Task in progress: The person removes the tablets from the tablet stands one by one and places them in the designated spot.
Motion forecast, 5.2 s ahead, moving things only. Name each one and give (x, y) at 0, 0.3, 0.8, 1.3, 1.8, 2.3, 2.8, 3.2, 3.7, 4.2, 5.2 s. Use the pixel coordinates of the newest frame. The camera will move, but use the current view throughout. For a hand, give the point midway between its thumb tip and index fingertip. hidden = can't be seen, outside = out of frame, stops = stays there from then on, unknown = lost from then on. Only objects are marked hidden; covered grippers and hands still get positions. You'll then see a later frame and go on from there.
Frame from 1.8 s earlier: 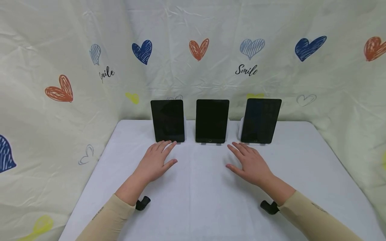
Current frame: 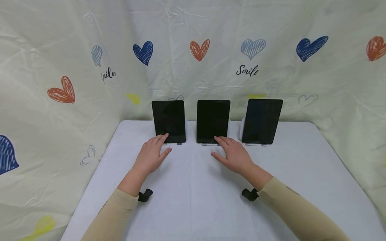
right hand: (218, 146) (216, 144) (212, 141) (209, 138) (204, 136) (200, 133) (197, 130) (195, 127) (191, 122) (189, 121) (189, 119)

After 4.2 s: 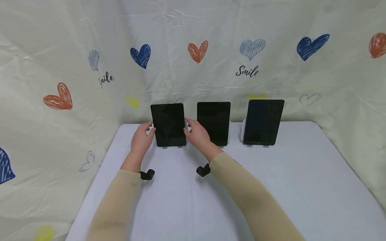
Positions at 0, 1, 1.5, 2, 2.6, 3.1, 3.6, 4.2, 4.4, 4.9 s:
black tablet: (169, 125) (168, 127) (167, 127) (167, 129) (169, 135) (169, 142) (168, 150) (168, 160) (168, 164) (167, 172)
left hand: (158, 125) (157, 124) (155, 124) (155, 126) (157, 131) (156, 138) (156, 144) (155, 155) (155, 159) (155, 166)
right hand: (189, 124) (188, 122) (188, 122) (189, 124) (191, 128) (190, 135) (190, 142) (190, 152) (190, 156) (189, 164)

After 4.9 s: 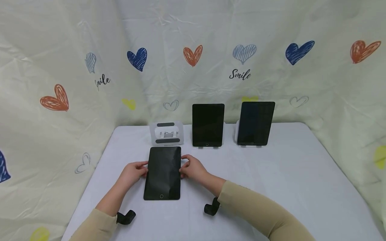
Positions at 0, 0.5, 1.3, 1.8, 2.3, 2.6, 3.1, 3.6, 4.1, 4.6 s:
left hand: (151, 167) (151, 171) (152, 170) (153, 170) (152, 169) (152, 170) (153, 167) (157, 161) (164, 154) (171, 149)
right hand: (185, 164) (184, 168) (184, 167) (185, 168) (185, 169) (185, 169) (186, 165) (191, 161) (198, 157) (206, 152)

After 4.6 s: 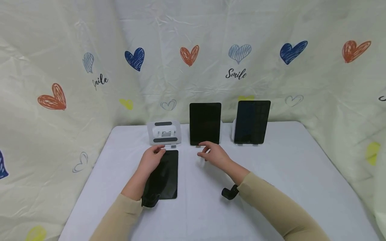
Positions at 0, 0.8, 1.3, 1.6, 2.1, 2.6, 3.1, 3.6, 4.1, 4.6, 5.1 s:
left hand: (169, 148) (180, 137) (185, 131) (189, 127) (192, 121) (195, 118) stops
right hand: (203, 150) (220, 141) (226, 133) (227, 129) (228, 123) (226, 117) (224, 117) (225, 118) (225, 118) (226, 118) (229, 119)

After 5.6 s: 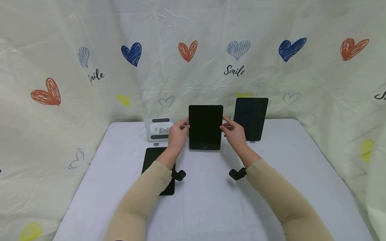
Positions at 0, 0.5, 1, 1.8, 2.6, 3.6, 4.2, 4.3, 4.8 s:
black tablet: (206, 127) (204, 133) (205, 141) (207, 160) (207, 167) stops
left hand: (194, 120) (193, 126) (193, 134) (194, 152) (195, 160) (195, 162) (195, 160) (195, 158) (198, 150)
right hand: (227, 120) (226, 126) (227, 132) (227, 149) (226, 158) (225, 160) (226, 159) (228, 158) (232, 151)

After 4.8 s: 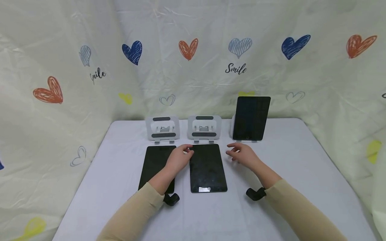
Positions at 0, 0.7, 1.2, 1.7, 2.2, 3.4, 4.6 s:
left hand: (198, 149) (210, 141) (218, 134) (231, 125) (238, 119) (243, 114) (243, 116)
right hand: (232, 150) (241, 141) (250, 136) (261, 127) (268, 122) (272, 114) (276, 115)

